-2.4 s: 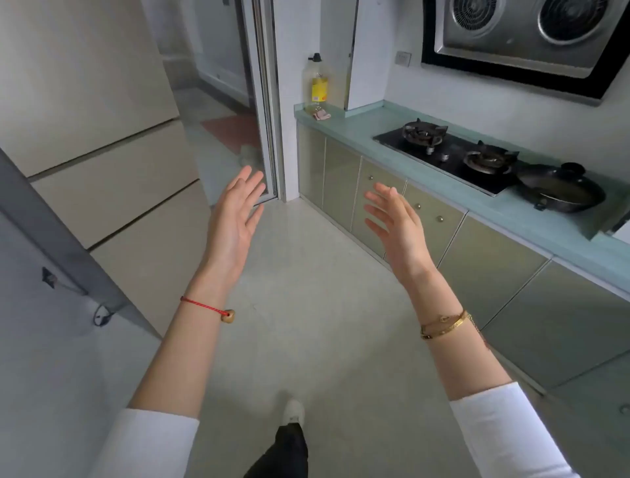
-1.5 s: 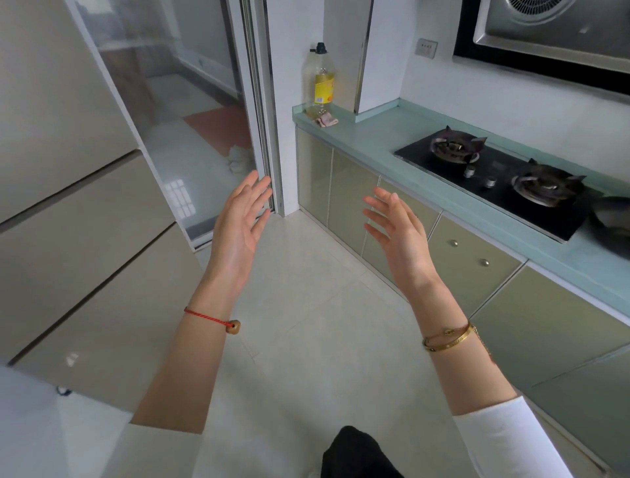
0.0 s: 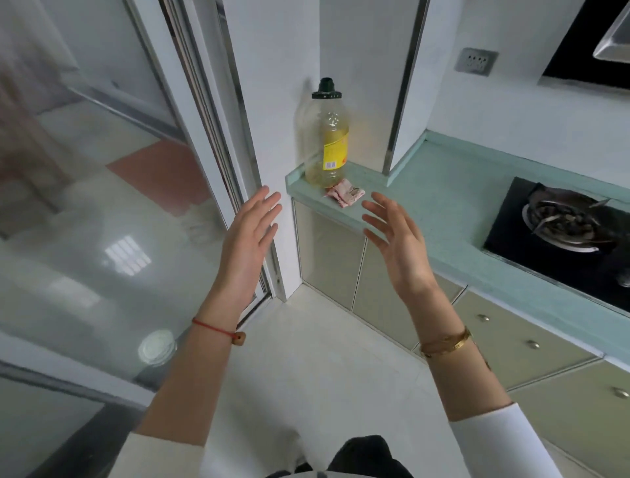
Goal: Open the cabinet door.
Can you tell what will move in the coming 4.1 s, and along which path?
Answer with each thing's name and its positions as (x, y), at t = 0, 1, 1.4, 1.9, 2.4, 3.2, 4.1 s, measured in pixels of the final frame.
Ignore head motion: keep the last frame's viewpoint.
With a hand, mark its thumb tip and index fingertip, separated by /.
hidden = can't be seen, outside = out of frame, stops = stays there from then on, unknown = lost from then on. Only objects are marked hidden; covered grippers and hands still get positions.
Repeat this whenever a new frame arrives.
olive cabinet door with silver frame: (330, 254) (330, 254) (330, 254) (330, 254) (330, 254) (310, 270) (272, 277)
left hand: (263, 203)/(270, 185) (317, 145)/(327, 143) (318, 174)/(327, 173) (334, 233)/(339, 230) (352, 235)/(354, 228) (311, 266)/(315, 251) (252, 268)/(232, 255)
right hand: (388, 203)/(370, 196) (388, 162)/(381, 159) (376, 189)/(372, 187) (370, 240)/(366, 235) (362, 249)/(367, 240) (324, 260)/(322, 250) (236, 255)/(232, 246)

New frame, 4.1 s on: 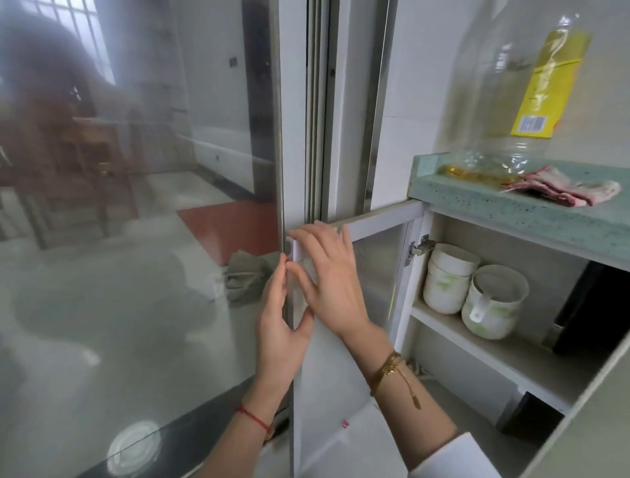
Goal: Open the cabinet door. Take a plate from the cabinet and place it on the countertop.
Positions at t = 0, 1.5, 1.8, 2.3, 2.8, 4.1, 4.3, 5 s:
olive cabinet door with silver frame: (346, 360) (319, 373) stops
olive cabinet door with silver frame: (596, 434) outside outside outside outside outside stops
left hand: (317, 309)/(284, 259) outside outside outside unknown
right hand: (292, 256)/(291, 235) outside outside unknown

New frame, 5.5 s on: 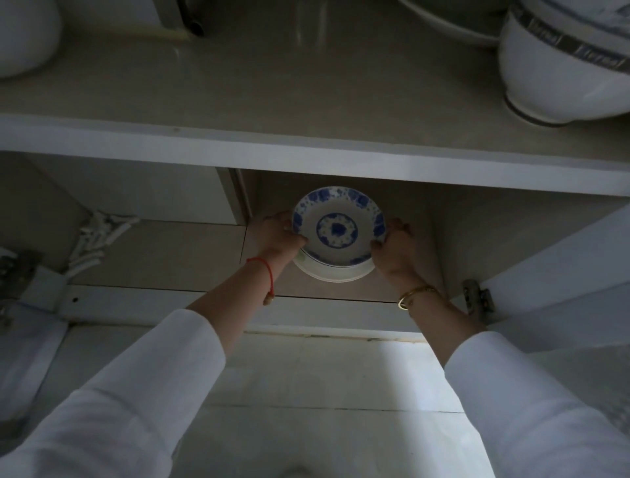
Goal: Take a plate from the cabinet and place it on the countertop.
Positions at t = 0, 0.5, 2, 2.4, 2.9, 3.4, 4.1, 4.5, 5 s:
blue and white floral plate: (338, 228) (328, 250) hidden hidden hidden hidden hidden hidden hidden
left hand: (305, 243)/(304, 223) (291, 260)/(293, 256) unknown
right hand: (378, 241)/(385, 227) (376, 263)/(381, 243) unknown

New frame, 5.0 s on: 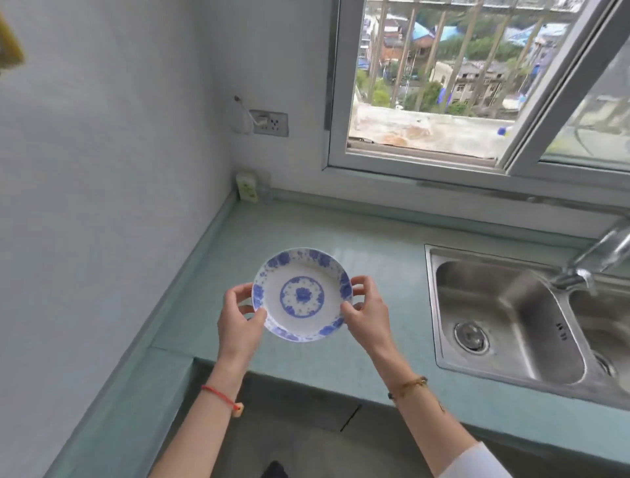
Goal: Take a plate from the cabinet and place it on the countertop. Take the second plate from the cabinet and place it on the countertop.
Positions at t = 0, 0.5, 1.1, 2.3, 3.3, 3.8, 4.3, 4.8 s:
blue and white floral plate: (302, 295) (291, 237) stops
left hand: (263, 309)/(254, 288) (267, 243)/(263, 229) (268, 237)/(265, 227) (237, 298)/(224, 284) unknown
right hand: (342, 299)/(347, 285) (318, 242)/(319, 236) (310, 239)/(314, 234) (285, 267)/(278, 262) unknown

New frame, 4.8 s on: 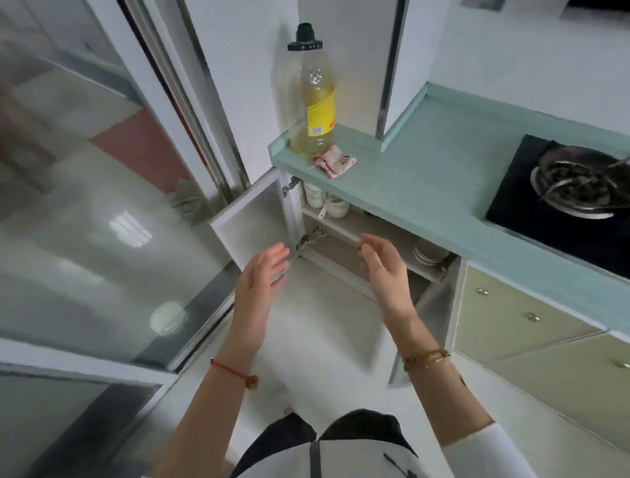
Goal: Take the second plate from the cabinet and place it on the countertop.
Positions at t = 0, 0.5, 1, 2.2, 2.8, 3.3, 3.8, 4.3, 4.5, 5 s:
blue and white floral plate: (385, 268) (385, 268) (385, 268) (387, 266) (366, 279) (369, 259) (431, 253) outside outside outside
left hand: (272, 255)/(286, 244) (316, 215)/(323, 217) (347, 248)/(351, 252) (374, 265)/(375, 261) (350, 278)/(350, 270) (346, 253)/(351, 242) (401, 226)/(419, 216) (590, 394)/outside outside outside
right hand: (365, 247)/(360, 238) (373, 236)/(369, 237) (379, 267)/(377, 268) (397, 277)/(400, 276) (373, 292)/(380, 290) (381, 287)/(392, 281) (436, 298)/(462, 289) outside outside unknown

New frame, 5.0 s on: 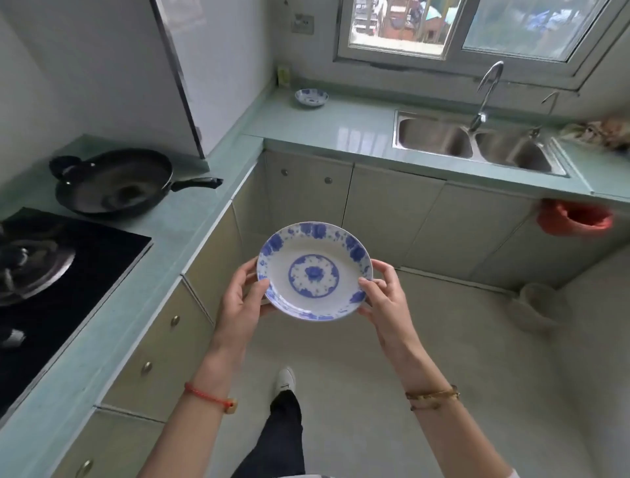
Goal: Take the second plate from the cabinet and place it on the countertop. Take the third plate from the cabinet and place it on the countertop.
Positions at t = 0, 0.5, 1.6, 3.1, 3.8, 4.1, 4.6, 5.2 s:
blue and white floral plate: (314, 272) (325, 141) (356, 86) (357, 109) (357, 109) (357, 109) hidden hidden
left hand: (267, 279)/(269, 258) (295, 138)/(297, 126) (341, 85)/(340, 81) (333, 80)/(332, 81) (313, 83)/(305, 82) (330, 118)/(318, 117) (444, 222)/(435, 226) outside
right hand: (360, 280)/(362, 262) (354, 149)/(357, 141) (372, 91)/(373, 88) (360, 85)/(359, 86) (330, 78)/(324, 79) (320, 105)/(316, 104) (364, 196)/(361, 205) (431, 392)/(432, 414)

